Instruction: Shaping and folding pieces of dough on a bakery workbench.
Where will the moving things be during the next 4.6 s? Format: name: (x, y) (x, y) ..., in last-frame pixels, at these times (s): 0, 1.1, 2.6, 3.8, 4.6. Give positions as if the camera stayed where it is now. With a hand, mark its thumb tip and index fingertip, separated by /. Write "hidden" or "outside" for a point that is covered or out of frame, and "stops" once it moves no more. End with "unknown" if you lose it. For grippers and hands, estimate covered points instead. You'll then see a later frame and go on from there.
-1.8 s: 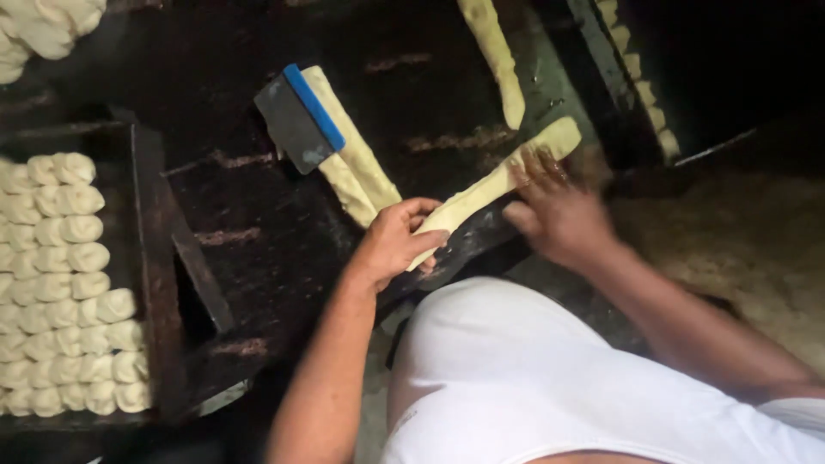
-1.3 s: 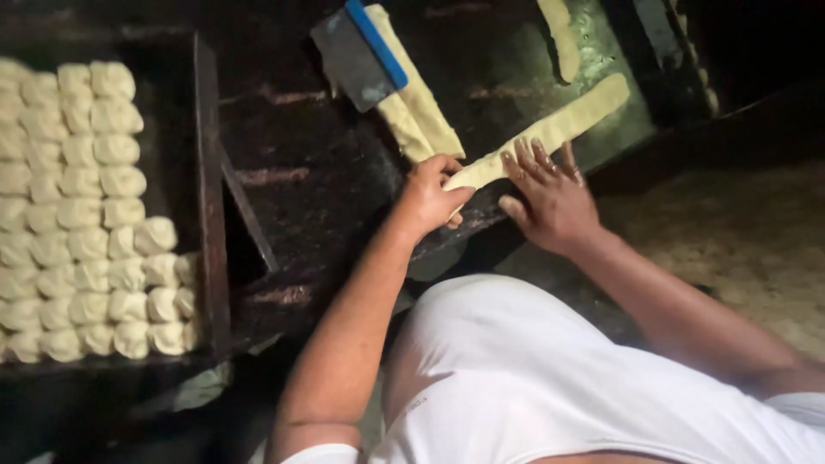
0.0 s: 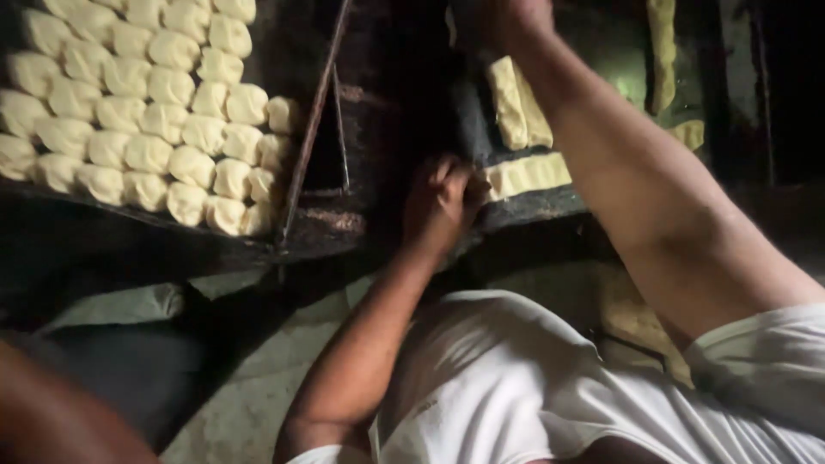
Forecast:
dough scraper with blue handle: (467, 23) (624, 153) outside stops
small dough piece: hidden (493, 181) (413, 154) (553, 153) (533, 159)
left hand: (477, 191)/(472, 176) (486, 186)/(491, 159) (421, 172)/(409, 157) (542, 144)/(560, 141) (533, 171)/(516, 176)
right hand: (481, 16)/outside (647, 151)/(655, 137) (466, 55)/(468, 56) (562, 178)/(570, 154) (662, 83)/(652, 65)

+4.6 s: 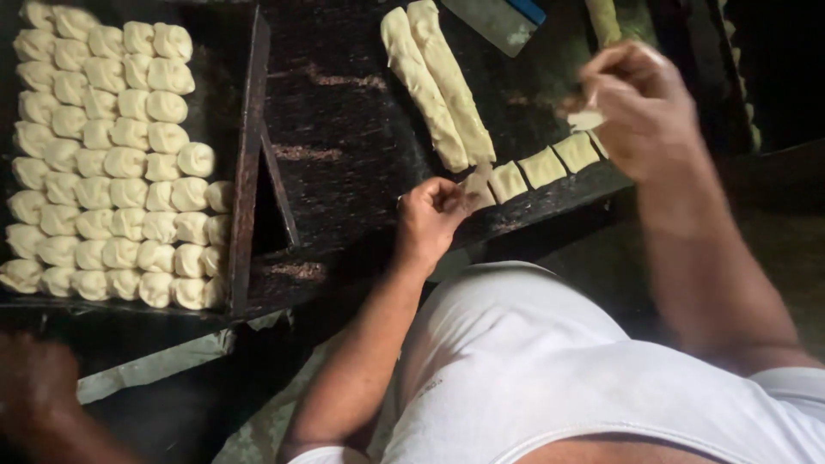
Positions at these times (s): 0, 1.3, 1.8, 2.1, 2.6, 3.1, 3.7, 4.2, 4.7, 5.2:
small dough piece: (477, 184) (600, 125) hidden hidden hidden hidden hidden hidden hidden hidden
small dough piece: (446, 209) (446, 209) (446, 209) (446, 209) (446, 209) (368, 207) (392, 221) (425, 206) (402, 211) (436, 212)
left hand: (480, 196)/(465, 203) (562, 183)/(529, 110) (444, 214)/(440, 194) (404, 210)/(402, 201) (433, 210)/(424, 192) (395, 211)/(382, 192) (444, 219)/(437, 202) (448, 197)/(448, 185) (423, 217)/(410, 229) (472, 215)/(461, 186)
right hand: (568, 101)/(556, 84) (622, 119)/(620, 97) unknown

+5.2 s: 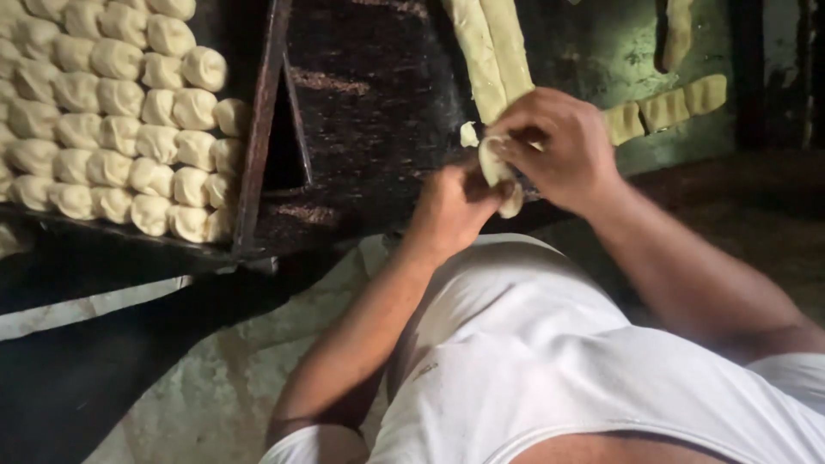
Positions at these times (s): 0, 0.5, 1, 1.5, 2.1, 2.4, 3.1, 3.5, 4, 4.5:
thin dough rope: (678, 28) (678, 28) (678, 28) (678, 28) (678, 28) (678, 28) (674, 0) outside stops
small dough piece: (499, 171) (608, 167) outside outside (820, 110) stops
small dough piece: (549, 157) (549, 157) (549, 157) (549, 157) (549, 157) (549, 157) (418, 144) (403, 151) (447, 146) (499, 152)
left hand: (508, 186)/(500, 154) (545, 180)/(547, 166) (549, 152)/(549, 121) (540, 151)/(546, 137) (431, 117)/(429, 108) (445, 128)/(445, 118) (418, 152)/(417, 137) (416, 158)/(405, 128) (466, 168)/(468, 146) (492, 142)/(508, 135)
right hand: (496, 147)/(500, 134) (566, 166)/(565, 145) (785, 139)/(795, 125) (749, 167)/(738, 162) (753, 156)/(740, 147) (599, 139)/(595, 116) (675, 36)/(664, 33) (533, 106)/(523, 96) (468, 144)/(472, 130) (507, 179)/(506, 150)

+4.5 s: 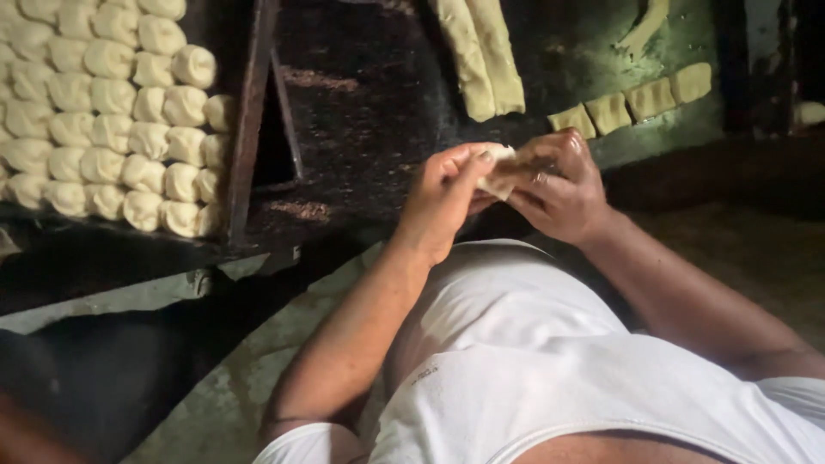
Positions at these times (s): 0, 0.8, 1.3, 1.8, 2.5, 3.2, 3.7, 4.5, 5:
small dough piece: (496, 170) (589, 147) (643, 155) (775, 158) (793, 135) (820, 102) stops
small dough piece: (571, 124) (571, 124) (571, 124) (571, 124) (571, 124) (505, 123) (504, 129) (568, 130) (600, 107)
left hand: (489, 157)/(505, 149) (565, 161)/(574, 147) (598, 182)/(598, 131) (549, 136)/(551, 110) (490, 127)/(494, 111) (496, 148)/(488, 132) (513, 157)/(517, 140) (549, 156)/(526, 155) (576, 132)/(585, 116)
right hand: (505, 193)/(503, 166) (567, 191)/(582, 159) (623, 180)/(624, 153) (772, 159)/(763, 153) unknown

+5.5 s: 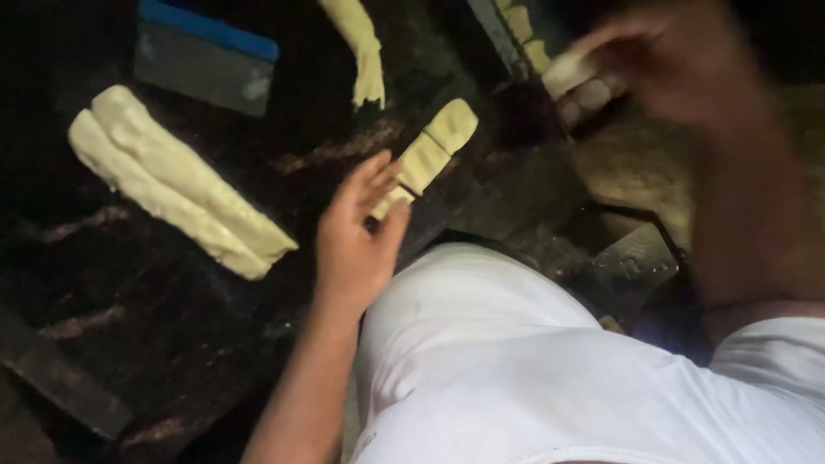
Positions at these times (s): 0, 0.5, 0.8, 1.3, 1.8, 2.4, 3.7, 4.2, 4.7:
small dough piece: (567, 73) (639, 69) (657, 77) (643, 66) (619, 48) stops
small dough piece: (393, 200) (393, 200) (393, 200) (393, 200) (353, 233) (273, 263) (317, 270) (375, 233) (682, 14)
left hand: (407, 208)/(385, 152) (365, 196)/(359, 167) (349, 194)/(344, 171) (385, 188)/(371, 168) (392, 212)/(375, 203) (348, 227)/(327, 199) (372, 221)/(380, 191) (402, 218)/(359, 153) (358, 191)/(349, 163)
right hand: (581, 70)/(574, 56) (649, 55)/(640, 55) (671, 66)/(660, 63) (622, 77)/(607, 68) (416, 70)/(416, 45) (341, 207)/(339, 197) (383, 230)/(376, 221) (429, 204)/(400, 172) outside

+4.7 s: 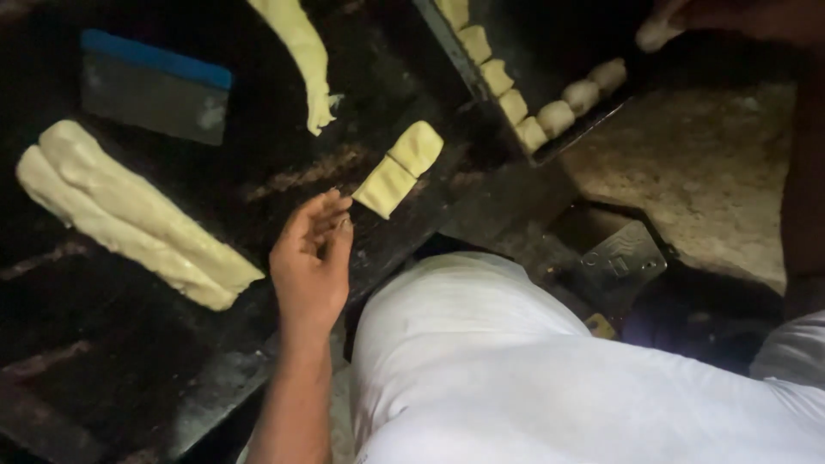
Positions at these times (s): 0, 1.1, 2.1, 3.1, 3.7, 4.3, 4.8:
small dough piece: (657, 31) hidden hidden hidden hidden (596, 75) (596, 75)
small dough piece: (385, 187) (387, 232) (265, 295) (293, 284) (269, 259) (334, 253) (642, 18)
left hand: (346, 222)/(336, 195) (398, 233)/(381, 228) (306, 265)/(312, 250) (338, 252)/(344, 216) (302, 223)/(289, 198) (366, 236)/(352, 203) (322, 241)/(311, 206)
right hand: (676, 12)/(660, 1) (471, 130)/(460, 116) (310, 250)/(297, 232) (346, 285)/(331, 265) (392, 255)/(385, 236) (350, 225)/(333, 205) (685, 10)/(675, 5)

